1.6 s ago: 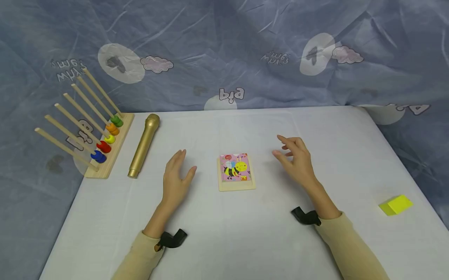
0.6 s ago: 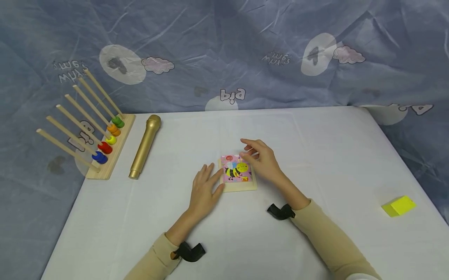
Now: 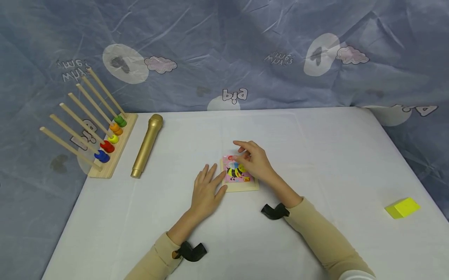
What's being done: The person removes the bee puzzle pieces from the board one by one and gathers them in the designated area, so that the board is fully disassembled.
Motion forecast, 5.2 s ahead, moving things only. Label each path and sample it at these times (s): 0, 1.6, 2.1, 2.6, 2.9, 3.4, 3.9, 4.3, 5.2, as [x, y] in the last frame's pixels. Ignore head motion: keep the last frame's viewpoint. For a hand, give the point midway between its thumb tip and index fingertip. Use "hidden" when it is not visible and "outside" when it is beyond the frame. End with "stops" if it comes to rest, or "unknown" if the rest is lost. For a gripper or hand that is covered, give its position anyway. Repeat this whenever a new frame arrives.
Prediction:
pink corner puzzle piece with red mark: [228, 160] [228, 160] [228, 160] [227, 159] [227, 160] [229, 156] [274, 142] [278, 145] [278, 146]
right hand: [238, 150] [234, 159] [234, 160] [234, 159] [234, 159] [237, 154] [280, 139] [287, 141] [286, 142]

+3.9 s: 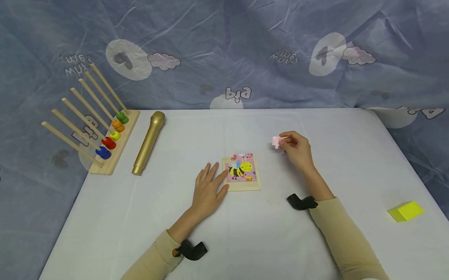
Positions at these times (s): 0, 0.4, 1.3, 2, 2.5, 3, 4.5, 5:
right hand: [283, 139] [290, 141] [290, 143] [289, 144] [288, 145] [292, 141] [247, 153] [247, 155]

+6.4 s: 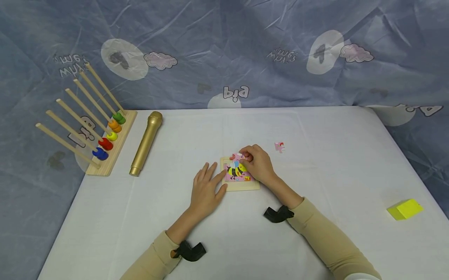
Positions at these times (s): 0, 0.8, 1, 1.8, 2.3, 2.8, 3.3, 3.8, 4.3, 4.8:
pink edge puzzle piece with heart: [237, 156] [236, 155] [238, 153] [294, 140] [293, 142] [291, 144] stops
right hand: [245, 158] [247, 153] [249, 150] [304, 136] stops

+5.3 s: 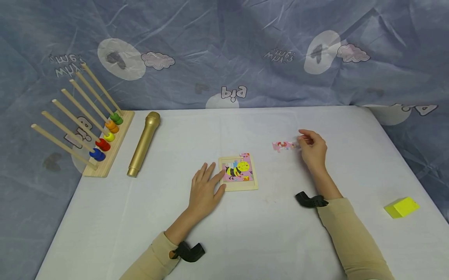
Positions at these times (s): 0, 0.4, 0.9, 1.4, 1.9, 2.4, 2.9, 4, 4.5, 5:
pink corner puzzle piece with yellow tab: [245, 156] [245, 156] [245, 156] [245, 156] [246, 156] [246, 156] [245, 156] [251, 152] [304, 139] [305, 141]
right hand: [304, 134] [278, 141] [253, 149] [252, 153] [251, 156] [251, 157] [252, 156] [260, 148] [311, 134] [315, 137]

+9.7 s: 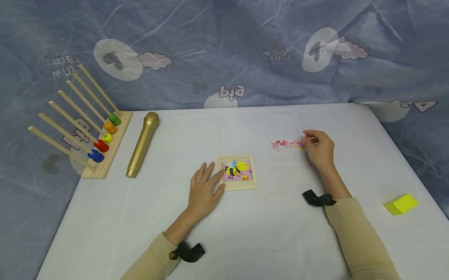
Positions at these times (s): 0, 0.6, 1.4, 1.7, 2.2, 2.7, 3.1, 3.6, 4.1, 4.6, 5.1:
pink puzzle piece with bee tail: [227, 167] [227, 167] [227, 167] [227, 167] [227, 167] [227, 167] [227, 167] [227, 169] [237, 158] [278, 147] [279, 151]
right hand: [308, 135] [256, 148] [236, 157] [235, 159] [233, 165] [233, 166] [233, 166] [234, 165] [246, 153] [286, 145] [288, 148]

